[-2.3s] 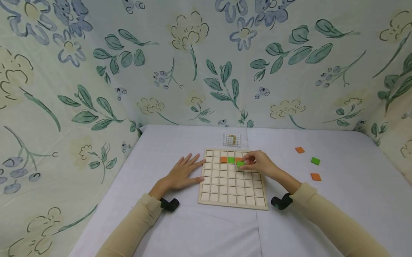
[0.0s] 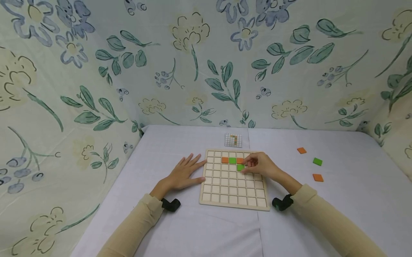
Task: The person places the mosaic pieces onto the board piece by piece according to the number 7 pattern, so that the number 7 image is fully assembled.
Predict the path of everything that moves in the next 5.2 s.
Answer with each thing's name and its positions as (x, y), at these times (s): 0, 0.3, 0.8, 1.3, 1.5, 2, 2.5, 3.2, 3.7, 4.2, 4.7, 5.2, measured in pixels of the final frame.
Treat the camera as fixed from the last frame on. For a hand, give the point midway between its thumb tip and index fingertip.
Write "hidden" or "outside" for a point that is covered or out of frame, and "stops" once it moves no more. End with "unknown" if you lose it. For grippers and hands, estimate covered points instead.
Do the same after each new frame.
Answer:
orange square tile: (317, 177) (317, 177) (317, 177) hidden hidden hidden (318, 177) (318, 177) (316, 176) (303, 167) (282, 167) (262, 168)
right hand: (246, 169) (252, 167) (274, 166) (298, 168) (305, 169) (317, 172) (323, 176) (323, 179) (322, 177) (309, 170) (286, 170) (267, 170)

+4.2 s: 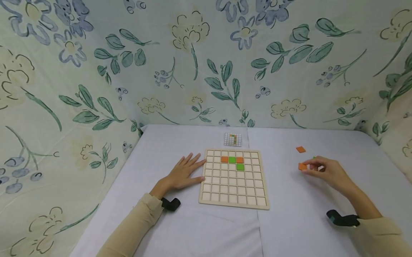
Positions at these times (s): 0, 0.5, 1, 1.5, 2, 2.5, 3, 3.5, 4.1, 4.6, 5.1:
orange square tile: (303, 166) (281, 166) (262, 167) (248, 171) (242, 173) stops
right hand: (309, 169) (286, 169) (266, 169) (250, 173) (245, 174) (244, 175) (244, 175) (247, 172) (268, 163) (294, 158) (313, 155)

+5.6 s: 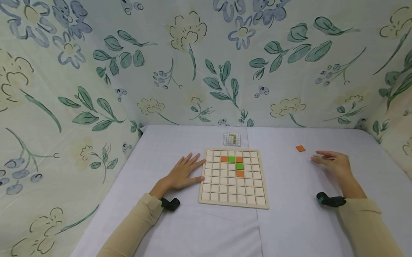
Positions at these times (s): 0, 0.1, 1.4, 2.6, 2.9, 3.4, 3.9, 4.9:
green square tile: (315, 158) (315, 158) (315, 157) (278, 161) (266, 165) (250, 174) (243, 180) (240, 181)
right hand: (320, 155) (320, 156) (320, 158) (282, 164) (270, 168) (253, 177) (246, 182) (243, 182)

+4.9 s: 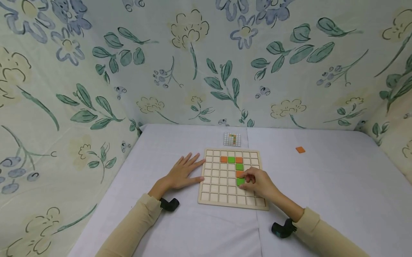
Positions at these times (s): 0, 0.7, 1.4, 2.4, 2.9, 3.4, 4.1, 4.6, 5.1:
right hand: (244, 183) (253, 172) (284, 155) (304, 149) stops

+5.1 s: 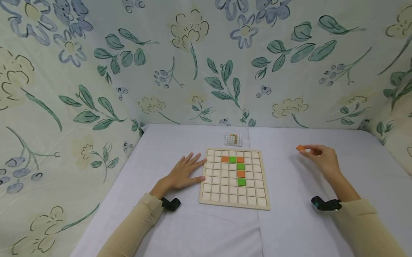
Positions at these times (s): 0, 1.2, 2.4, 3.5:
orange square tile: (301, 148) (278, 163) (253, 182) (243, 189)
right hand: (307, 150) (284, 166) (258, 184) (247, 191)

